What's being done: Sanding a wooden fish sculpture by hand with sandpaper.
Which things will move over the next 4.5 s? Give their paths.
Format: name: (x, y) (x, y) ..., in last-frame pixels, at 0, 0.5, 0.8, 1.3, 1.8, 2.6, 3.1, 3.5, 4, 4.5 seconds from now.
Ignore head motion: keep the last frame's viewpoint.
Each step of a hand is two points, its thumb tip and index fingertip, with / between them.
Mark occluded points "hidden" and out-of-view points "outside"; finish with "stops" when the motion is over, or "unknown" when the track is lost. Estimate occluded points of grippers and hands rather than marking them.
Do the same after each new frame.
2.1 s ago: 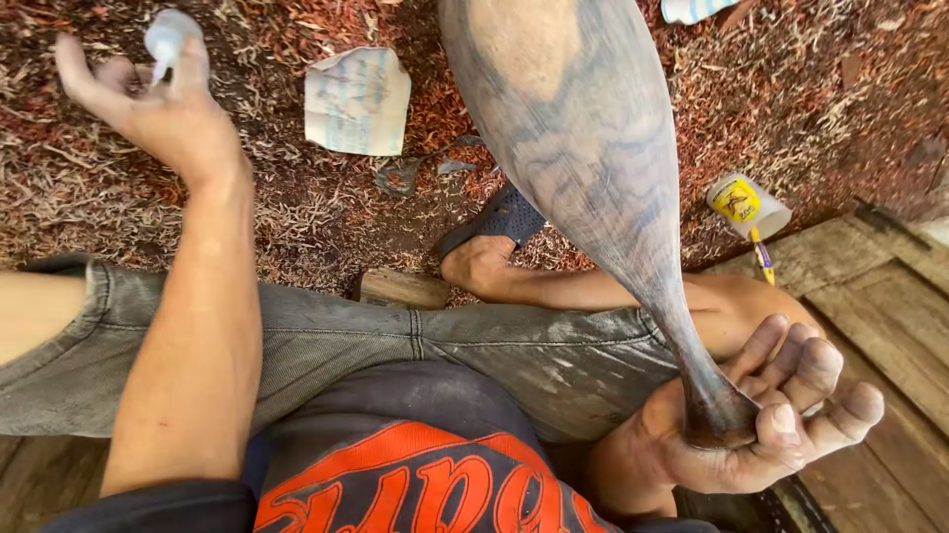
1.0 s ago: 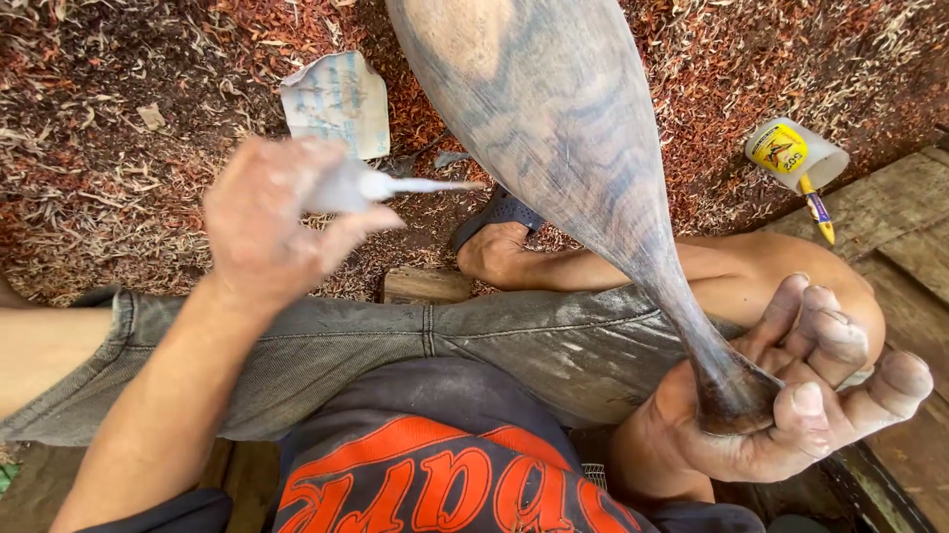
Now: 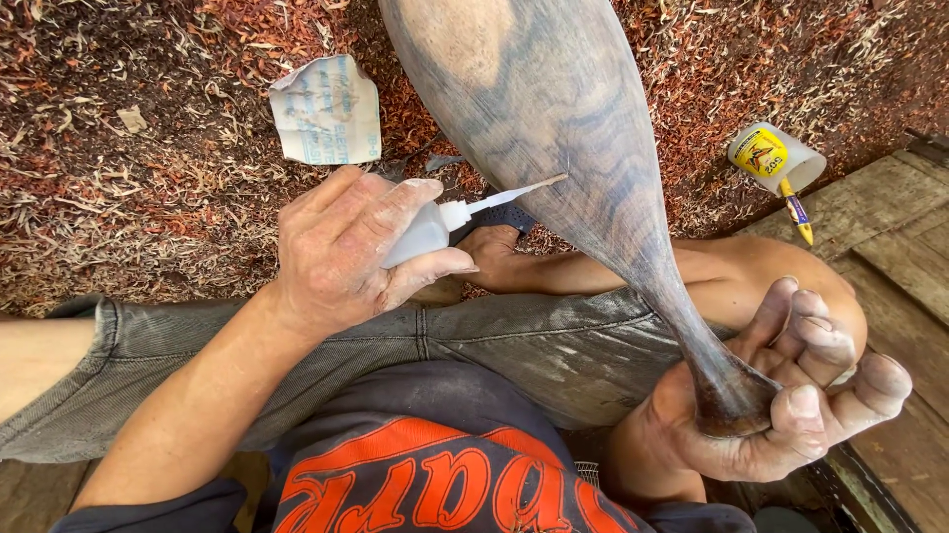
vase-shaped wooden sculpture: (553, 136) (546, 132) (541, 133) (555, 130) (615, 150) (622, 150) (612, 103) (582, 135) (568, 107) (561, 94)
small translucent glue bottle with nozzle: (420, 234) (418, 233) (416, 218) (414, 212) (594, 143) (628, 128) (641, 207) (519, 90) (84, 37) (153, 41)
left hand: (471, 270)/(432, 180) (469, 274)/(434, 186) (470, 265)/(434, 174) (455, 265)/(426, 176) (573, 186)/(573, 95) (555, 141)/(589, 86) (560, 199)/(631, 146) (509, 109)/(503, 59) (116, 26)/(61, 5) (190, 47)/(160, 31)
right hand: (724, 381)/(844, 375) (662, 375)/(788, 381) (662, 380)/(795, 381) (665, 374)/(797, 384) (730, 422)/(891, 361) (702, 422)/(848, 399) (739, 411)/(894, 373) (798, 401)/(892, 355) (800, 361)/(856, 311) (799, 348)/(877, 314)

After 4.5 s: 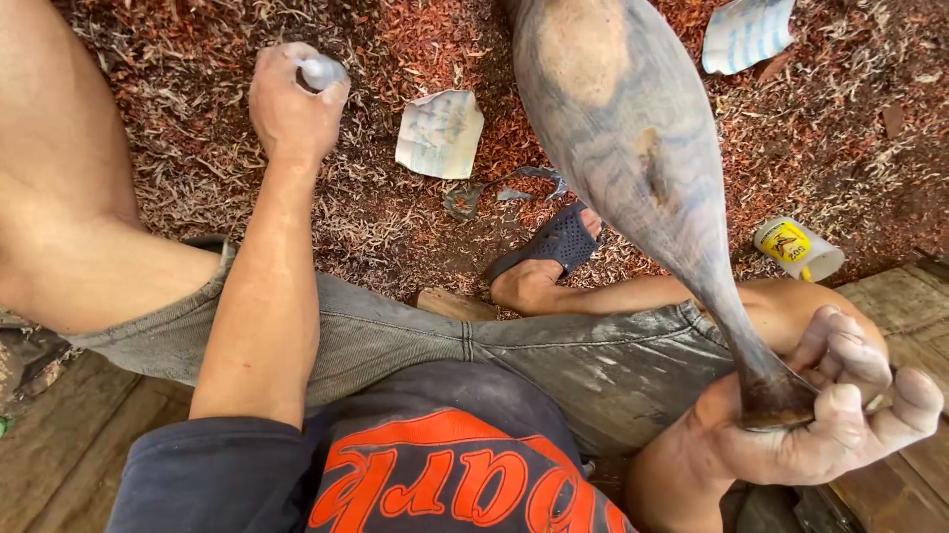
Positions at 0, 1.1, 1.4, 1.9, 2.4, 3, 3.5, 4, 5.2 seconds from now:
vase-shaped wooden sculpture: (641, 155) (645, 159) (645, 166) (617, 200) (577, 101) (571, 182) (602, 159) (625, 183) (584, 179)
whitish sandpaper sheet: (439, 135) (439, 113) (423, 145) (494, 192) (602, 230) (620, 326) (599, 180) (508, 161) (572, 268)
left hand: (335, 86)/(319, 70) (447, 133)/(432, 104) (384, 133)/(381, 134) (511, 186)/(498, 171) (608, 255)/(626, 207) (616, 355)/(630, 322) (570, 292)/(598, 226) (593, 203)/(602, 161) (573, 318)/(602, 292)
right hand: (849, 393)/(921, 372) (832, 388)/(881, 368) (826, 367)/(860, 343) (739, 347)/(731, 344) (730, 290)/(731, 283) (682, 461)/(693, 446) (661, 442)/(681, 422) (686, 459)/(727, 444) (650, 488)/(687, 497)

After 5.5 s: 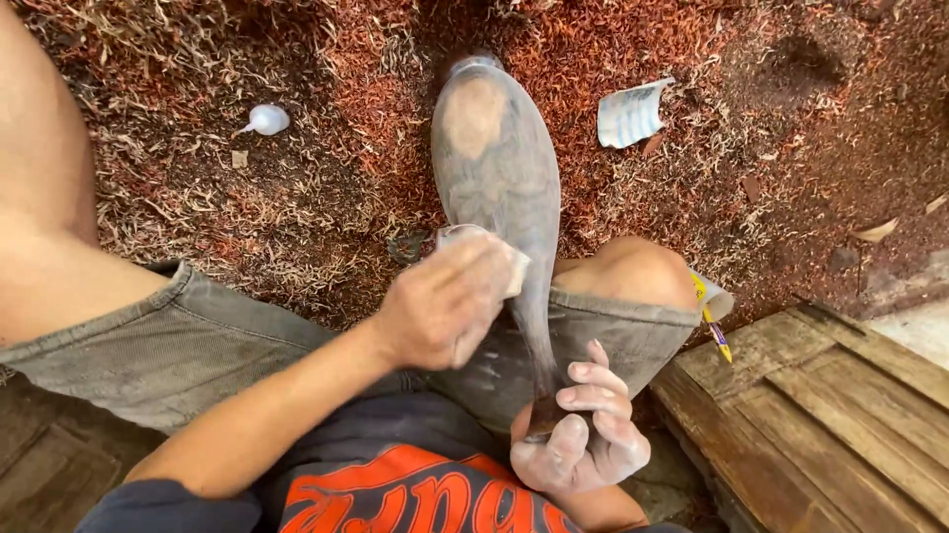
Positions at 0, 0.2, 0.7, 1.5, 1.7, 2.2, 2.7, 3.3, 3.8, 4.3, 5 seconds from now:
vase-shaped wooden sculpture: (501, 185) (516, 182) (523, 178) (495, 253) (499, 190) (514, 159) (521, 156) (520, 173) (524, 187) (532, 219) (523, 166)
whitish sandpaper sheet: (497, 259) (471, 199) (479, 190) (487, 146) (529, 281) (529, 196) (519, 184) (551, 236) (554, 286) (507, 147) (536, 204)
left hand: (494, 300)/(506, 265) (492, 236)/(497, 210) (504, 302)/(515, 241) (531, 221)/(552, 199) (521, 384)/(559, 323) (560, 293)/(529, 169) (511, 243)/(538, 203) (561, 315)/(589, 283) (533, 381)/(577, 313) (525, 210)/(545, 181) (550, 367)/(569, 248)
right hand: (582, 422)/(608, 418) (582, 423)/(614, 419) (560, 432)/(590, 428) (550, 438)/(595, 433) (599, 418)/(643, 407) (659, 397)/(699, 381) (609, 419)/(638, 404) (633, 430)/(668, 412) (605, 416)/(638, 401) (600, 429)/(622, 417) (629, 435)/(653, 416)

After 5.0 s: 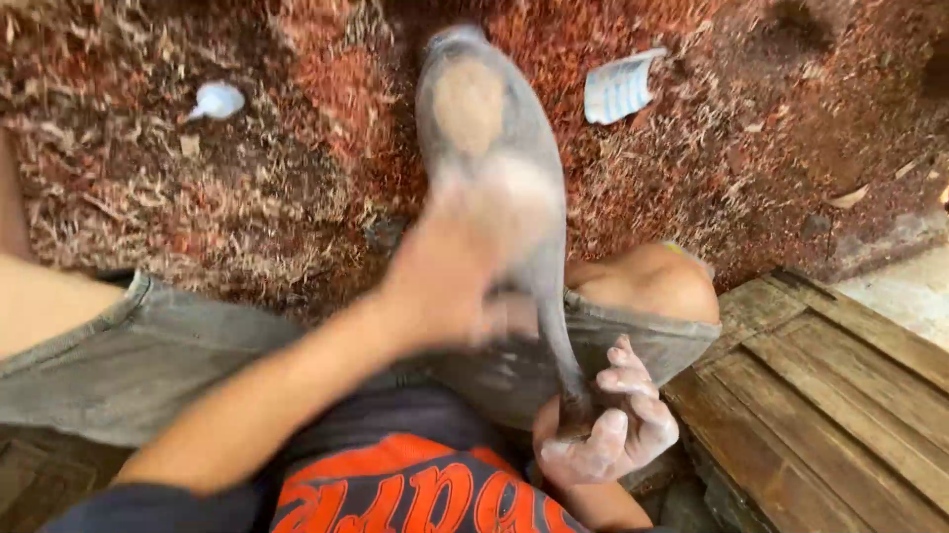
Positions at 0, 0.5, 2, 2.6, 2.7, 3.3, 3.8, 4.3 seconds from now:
vase-shaped wooden sculpture: (497, 148) (499, 202) (357, 230) (367, 199) (371, 201) (369, 219) (366, 214) (372, 206)
whitish sandpaper sheet: (512, 190) (455, 90) (458, 234) (378, 310) (432, 235) (402, 258) (382, 284) (359, 290)
left hand: (535, 357)/(548, 234) (488, 146)/(495, 105) (262, 392)/(272, 350) (245, 392)/(248, 354) (247, 400)/(251, 360) (258, 426)/(258, 382) (260, 422)/(259, 384) (247, 428)/(247, 383)
right hand: (617, 419)/(640, 398) (605, 390)/(631, 369) (465, 214)/(437, 175) (384, 301)/(346, 267) (430, 236)/(424, 184) (401, 300)/(402, 219) (356, 343)/(341, 307) (379, 304)/(359, 270)

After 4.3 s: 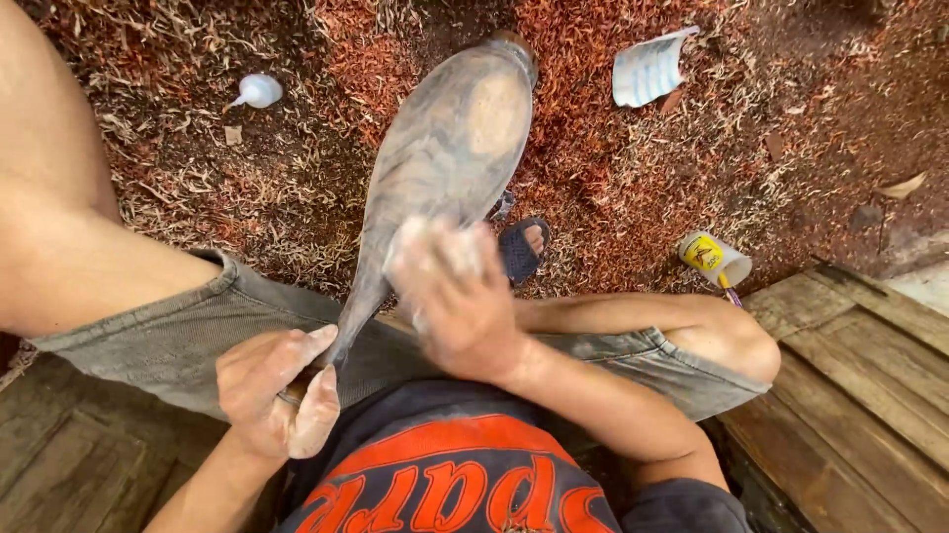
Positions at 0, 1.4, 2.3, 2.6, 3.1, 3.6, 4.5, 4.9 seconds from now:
vase-shaped wooden sculpture: (442, 166) (470, 168) (469, 181) stops
whitish sandpaper sheet: (423, 249) (466, 258) (509, 206) (514, 199) (518, 200) (507, 223) (457, 276) (513, 199)
left hand: (324, 368)/(325, 326) (393, 393)/(388, 345) (406, 400)/(401, 357) (397, 395)/(395, 353) stops
right hand: (439, 264)/(424, 229) (462, 278)/(471, 236) (465, 282)/(469, 243) (465, 298)/(503, 224) (470, 303)/(483, 229) (455, 280)/(466, 253) (462, 297)/(473, 257) (459, 292)/(482, 240)

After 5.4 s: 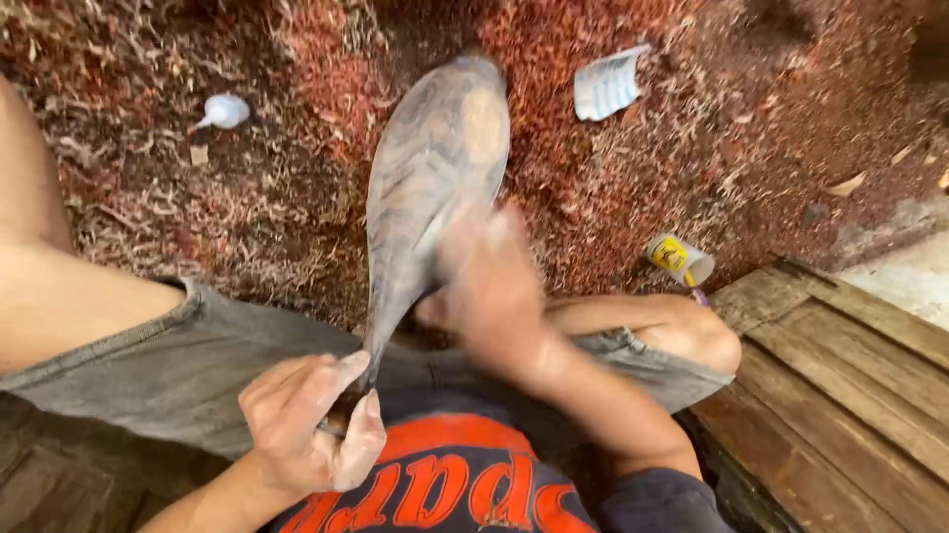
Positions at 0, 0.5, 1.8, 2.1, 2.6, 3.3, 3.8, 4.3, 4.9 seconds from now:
vase-shaped wooden sculpture: (427, 178) (420, 175) (418, 215) (420, 231) (427, 206) (410, 209) (436, 224) (452, 231) (438, 238)
whitish sandpaper sheet: (448, 230) (475, 169) (470, 156) (489, 124) (381, 263) (416, 211) (490, 155) (400, 268) (509, 136)
left hand: (365, 394)/(360, 349) (366, 398)/(357, 353) (350, 390)/(351, 360) (346, 390)/(347, 368) (318, 365)/(322, 349) (313, 344)/(319, 333) (357, 332)/(357, 320) (383, 384)/(343, 380) (390, 421)/(381, 459)
right hand: (430, 299)/(445, 245) (451, 226)/(439, 197) (468, 204)/(442, 201) (482, 158)/(460, 156) (386, 314)/(365, 289) (452, 207)/(446, 199) (450, 207)/(446, 157) (448, 347)/(371, 291) (502, 180)/(478, 154)

